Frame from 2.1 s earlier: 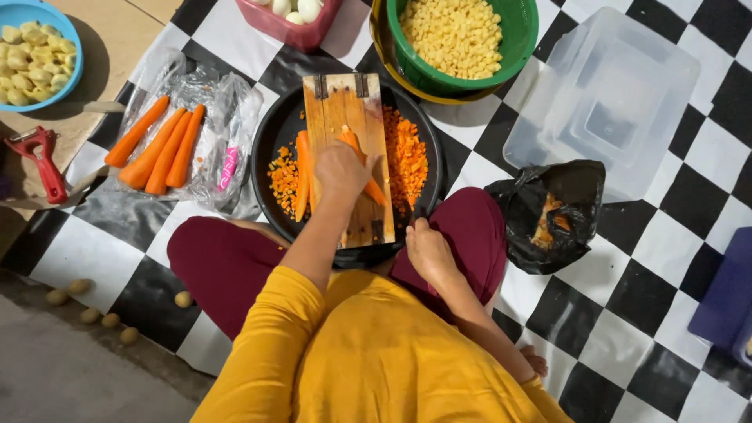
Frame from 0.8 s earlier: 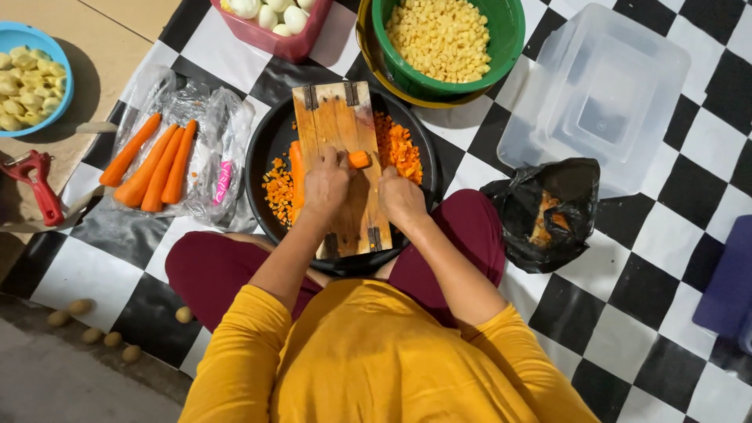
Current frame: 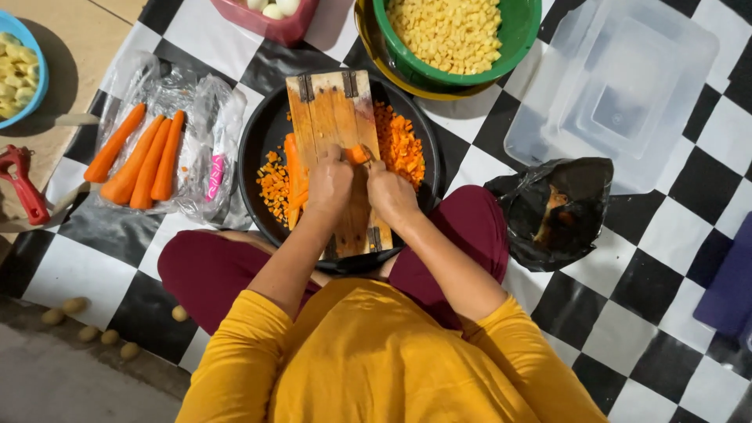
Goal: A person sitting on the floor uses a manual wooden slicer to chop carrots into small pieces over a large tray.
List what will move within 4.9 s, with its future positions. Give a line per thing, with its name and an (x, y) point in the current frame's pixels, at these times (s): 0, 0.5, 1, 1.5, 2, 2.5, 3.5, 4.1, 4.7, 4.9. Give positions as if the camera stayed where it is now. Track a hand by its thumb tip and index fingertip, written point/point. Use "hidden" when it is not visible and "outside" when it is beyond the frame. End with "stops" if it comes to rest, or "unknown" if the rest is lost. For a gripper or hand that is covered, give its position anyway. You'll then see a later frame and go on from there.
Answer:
small knife with pink handle: (370, 160) (371, 161) (378, 177) (369, 151) (368, 156) (367, 161) (374, 177) (355, 152) (358, 162) (353, 155)
right hand: (370, 173)/(380, 180) (376, 173)/(380, 182) (384, 195)/(386, 198) (367, 162)/(375, 168) (369, 168)/(380, 175) (371, 172)/(375, 179) (378, 195)/(385, 197) (357, 165)/(364, 169) (364, 180)/(369, 179) (354, 167)/(361, 170)

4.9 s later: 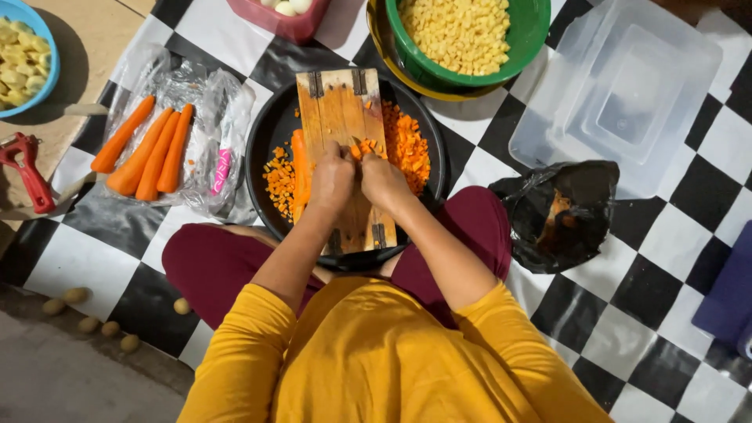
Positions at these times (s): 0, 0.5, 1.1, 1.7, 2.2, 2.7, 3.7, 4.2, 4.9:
small knife with pink handle: (361, 154) (365, 167) (370, 175) (368, 178) (354, 159) (355, 166) (363, 184) (349, 171) (356, 191)
peeled carrot: (354, 153) (353, 159) (351, 155) (348, 157) (346, 156) (346, 161) (338, 165) (335, 166) (334, 169)
left hand: (344, 165)/(341, 157) (349, 162)/(348, 155) (341, 166)/(340, 162) (345, 162)/(337, 163) (348, 164)/(338, 167) (343, 166)/(336, 167) (334, 162)/(332, 169) (330, 166)/(329, 170) (326, 171)/(325, 177)
right hand: (362, 166)/(369, 170) (366, 175)/(375, 186) (370, 186)/(380, 193) (370, 188)/(378, 198) (359, 169)/(362, 176) (360, 179)/(368, 187) (367, 196)/(375, 202) (351, 181)/(359, 189) (362, 201)/(368, 211)

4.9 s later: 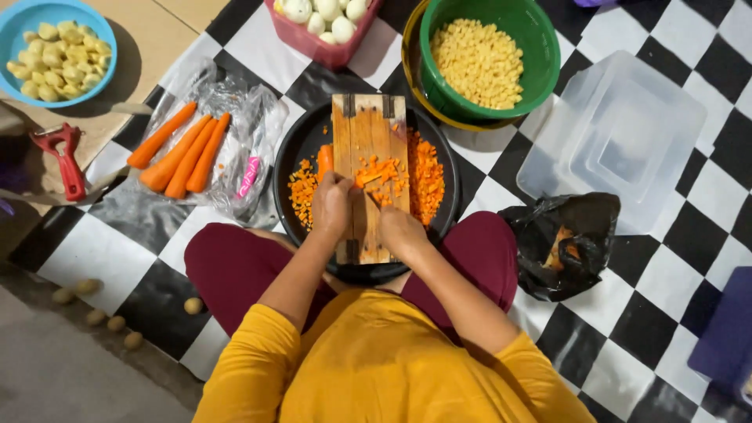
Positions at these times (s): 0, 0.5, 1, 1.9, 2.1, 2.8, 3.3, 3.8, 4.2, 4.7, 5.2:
small knife with pink handle: (377, 203) (370, 198) (367, 196) (375, 207) (374, 205) (358, 197) (358, 201) (358, 208) (386, 224) (373, 209) (371, 209)
peeled carrot: (360, 180) (359, 183) (357, 189) (356, 191) (357, 192) (350, 193) (349, 195) (350, 194) (354, 195) (360, 195) (360, 200)
left hand: (353, 180)/(350, 187) (354, 182)/(353, 189) (358, 201)/(352, 199) (358, 198)/(351, 201) (359, 203)/(350, 202) (355, 205)/(349, 204) (349, 207)/(348, 213) (350, 208)/(343, 211) (351, 207)/(349, 212) (357, 205)/(358, 214) (356, 206)/(354, 215)
right hand: (383, 213)/(385, 224) (378, 200)/(377, 218) (368, 210)/(378, 215) (376, 224)/(384, 224) (375, 223)/(381, 219) (364, 213)/(370, 217) (359, 213)/(369, 218) (365, 222)/(368, 227) (390, 242)/(396, 244) (378, 226)/(382, 224) (380, 225)/(384, 226)

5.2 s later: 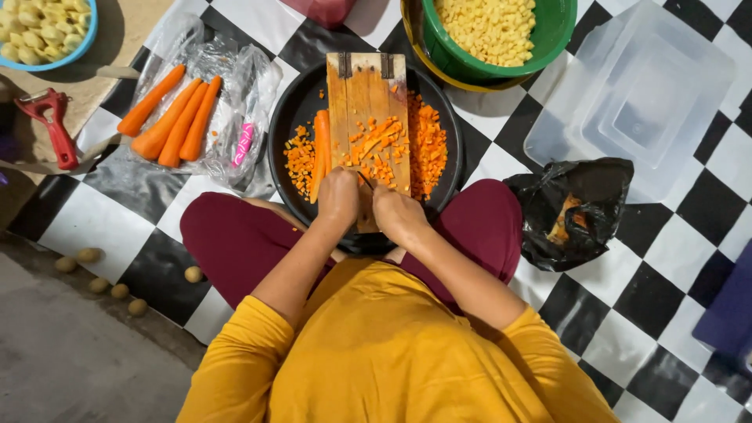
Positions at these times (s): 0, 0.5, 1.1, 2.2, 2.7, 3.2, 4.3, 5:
small knife with pink handle: (369, 183) (368, 187) (361, 185) (427, 196) (422, 203) (431, 200) (437, 189) (383, 126)
peeled carrot: (322, 154) (322, 154) (322, 154) (322, 154) (322, 154) (322, 154) (288, 117) (366, 121)
left hand: (353, 181)/(352, 190) (352, 184)/(349, 192) (352, 186)/(349, 191) (395, 152)/(363, 116) (448, 131)/(428, 97) (319, 135)/(312, 133) (296, 112)/(290, 118) (358, 104)/(357, 106)
right hand: (379, 200)/(382, 201) (366, 204)/(380, 203) (362, 205)/(374, 201) (423, 196)/(413, 210) (427, 196)/(419, 206) (429, 195)/(422, 206) (434, 191)/(425, 203) (383, 135)/(390, 141)

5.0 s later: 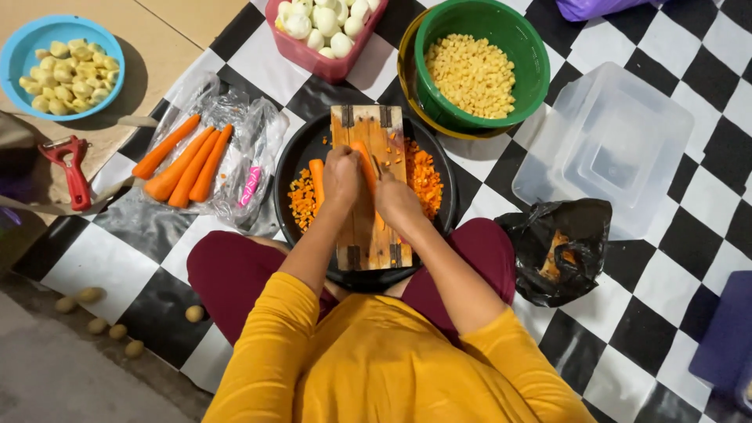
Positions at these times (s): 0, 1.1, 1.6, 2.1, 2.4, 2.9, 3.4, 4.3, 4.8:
small knife with pink handle: (378, 174) (371, 174) (379, 191) (386, 198) (372, 168) (373, 190) (376, 208) (405, 241) (415, 221)
peeled carrot: (367, 170) (363, 196) (369, 191) (372, 193) (368, 196) (371, 182) (372, 186) (373, 190) (379, 184)
left hand: (356, 155)/(355, 156) (369, 161)/(364, 165) (369, 167)/(366, 169) (367, 165)/(368, 166) (363, 165)/(362, 171) (359, 161)/(363, 167) (376, 177)/(382, 173) (368, 163)/(362, 166) (380, 190)/(376, 186)
right hand: (379, 182)/(385, 187) (376, 185)/(374, 187) (372, 205)/(372, 214) (384, 205)/(389, 213) (374, 173)/(371, 179) (374, 201)/(372, 205) (374, 226)/(376, 229) (403, 251)/(402, 262) (416, 229)/(417, 242)

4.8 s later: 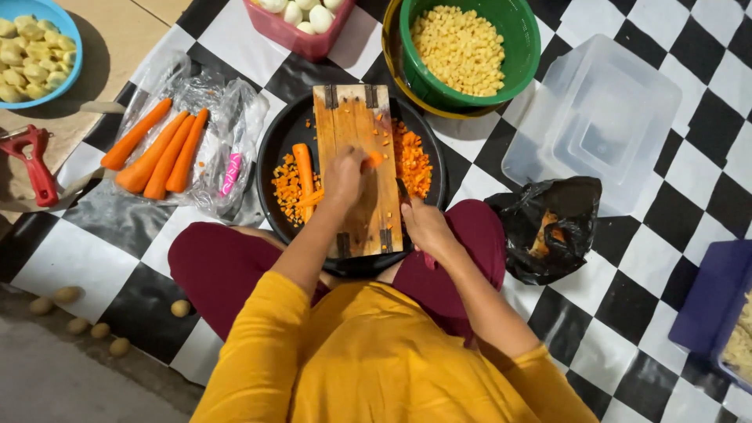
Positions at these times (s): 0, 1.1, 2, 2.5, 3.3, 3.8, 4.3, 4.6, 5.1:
small knife with pink handle: (405, 199) (384, 178) (385, 188) (381, 186) (381, 198) (373, 193) (365, 192) (379, 213) (375, 197)
peeled carrot: (368, 162) (371, 177) (368, 180) (365, 180) (360, 181) (359, 183) (355, 185) (351, 187) (364, 192)
left hand: (369, 168)/(365, 164) (370, 182)/(368, 179) (368, 184)/(360, 181) (367, 186)/(357, 183) (362, 191)/(353, 185) (357, 175)/(350, 182) (353, 192)/(349, 189) (354, 191)/(347, 193) (368, 201)/(355, 200)
right hand: (407, 207)/(408, 221) (386, 186)/(394, 196) (385, 206)/(396, 209) (381, 199)/(393, 205) (386, 212)/(395, 216) (376, 205)/(384, 212) (368, 202)/(377, 211) (382, 224)/(392, 232) (375, 209)/(389, 215)

